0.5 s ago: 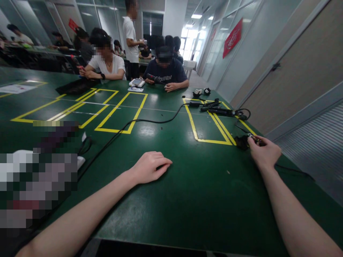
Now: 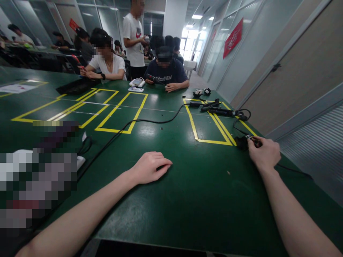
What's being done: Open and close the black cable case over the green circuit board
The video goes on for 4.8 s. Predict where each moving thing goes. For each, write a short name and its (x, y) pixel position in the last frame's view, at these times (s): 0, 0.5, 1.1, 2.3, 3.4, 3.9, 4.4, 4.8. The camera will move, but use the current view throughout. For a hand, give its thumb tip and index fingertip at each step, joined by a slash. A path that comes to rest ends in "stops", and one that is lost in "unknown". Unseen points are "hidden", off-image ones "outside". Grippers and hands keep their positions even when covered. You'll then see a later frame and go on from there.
green circuit board with black power cable: (254, 141) (227, 156) (180, 180) (176, 174) (176, 168) (177, 181) (175, 177) (175, 176)
black cable case lid: hidden hidden (175, 167) (176, 158) stops
black cable case base: (242, 143) (221, 159) (179, 191) (178, 186) (178, 186) (178, 186) (176, 180) (176, 178)
left hand: (169, 166)/(172, 167) (169, 166)/(172, 167) (174, 175)/(175, 165) (173, 178)/(172, 169) (169, 168)/(166, 166) (172, 198)/(168, 178) (168, 186)/(166, 173) (165, 173)/(166, 174)

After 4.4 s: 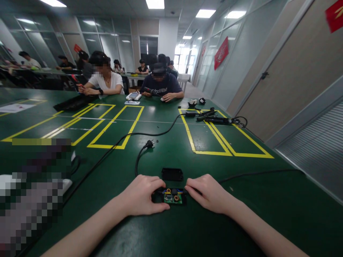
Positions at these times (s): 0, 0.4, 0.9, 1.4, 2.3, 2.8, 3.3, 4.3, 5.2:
black cable case lid: (173, 174) (173, 174) (173, 174) (173, 174) (173, 174) (173, 174) (172, 174) (174, 183) (172, 192)
left hand: (166, 208)/(164, 192) (161, 192)/(163, 194) (163, 191)/(162, 196) (160, 194)/(162, 197) (160, 186)/(161, 191) (163, 184)/(164, 188) (163, 182)/(163, 184) (169, 204)/(165, 189) (168, 205)/(162, 187)
right hand: (186, 187)/(191, 196) (186, 189)/(190, 198) (186, 191)/(192, 200) (183, 195)/(188, 199) (184, 190)/(192, 199) (183, 187)/(192, 197) (183, 182)/(187, 189) (181, 182)/(173, 179) (181, 203)/(177, 196)

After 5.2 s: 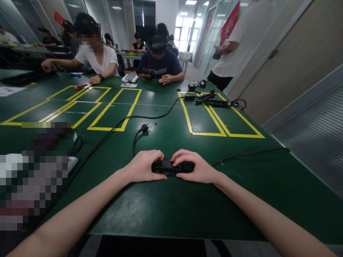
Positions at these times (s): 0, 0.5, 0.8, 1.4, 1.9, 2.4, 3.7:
left hand: (165, 178)/(160, 163) (166, 172)/(166, 163) (166, 171)/(167, 162) (168, 173)/(168, 168) (170, 174)/(171, 165) (170, 173)/(176, 160) (170, 171)/(175, 159)
right hand: (177, 175)/(174, 169) (175, 174)/(167, 165) (172, 173)/(168, 164) (170, 175)/(171, 169) (170, 176)/(173, 169) (170, 174)/(173, 168) (174, 171)/(169, 166)

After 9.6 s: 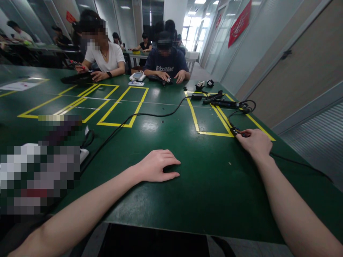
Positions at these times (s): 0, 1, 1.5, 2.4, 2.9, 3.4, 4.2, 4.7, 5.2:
green circuit board with black power cable: (244, 133) (246, 131) (247, 133) (188, 147) (171, 167) (172, 164) (172, 163) (175, 167) (172, 167)
black cable case lid: hidden hidden hidden (189, 139) (172, 155) (175, 149) stops
black cable case base: (236, 132) (236, 132) (236, 132) (185, 152) (170, 177) (170, 177) (170, 177) (178, 172) (172, 170)
left hand: (180, 175)/(181, 167) (181, 182)/(181, 167) (181, 180)/(181, 168) (179, 173)/(182, 158) (175, 180)/(173, 162) (173, 167)/(172, 160) (162, 160)/(166, 158) (169, 168)/(164, 165) (166, 173)/(166, 163)
right hand: (235, 135)/(239, 136) (238, 133)/(242, 129) (240, 133)/(244, 134) (189, 150)/(187, 146) (175, 170)/(169, 163) (175, 171)/(171, 159) (181, 166)/(172, 156) (188, 162)/(189, 165) (185, 166)/(186, 169)

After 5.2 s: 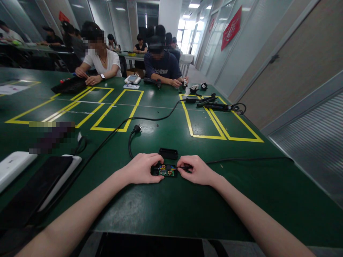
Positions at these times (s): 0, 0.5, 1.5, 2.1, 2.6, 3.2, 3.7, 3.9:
black cable case lid: (169, 153) (169, 153) (169, 154) (170, 160) (169, 161) (167, 163) (169, 168) (169, 168)
left hand: (161, 177)/(160, 167) (155, 162)/(152, 166) (129, 154)/(118, 138) (175, 182)/(173, 150) (176, 182)/(172, 153) (173, 182)/(167, 166) (171, 182)/(165, 170) (171, 182)/(164, 169)
right hand: (180, 170)/(181, 172) (177, 166)/(182, 171) (178, 165)/(169, 154) (177, 165)/(170, 163) (177, 165)/(170, 162) (178, 167)/(173, 167) (175, 176)/(174, 171) (175, 175)/(173, 170)

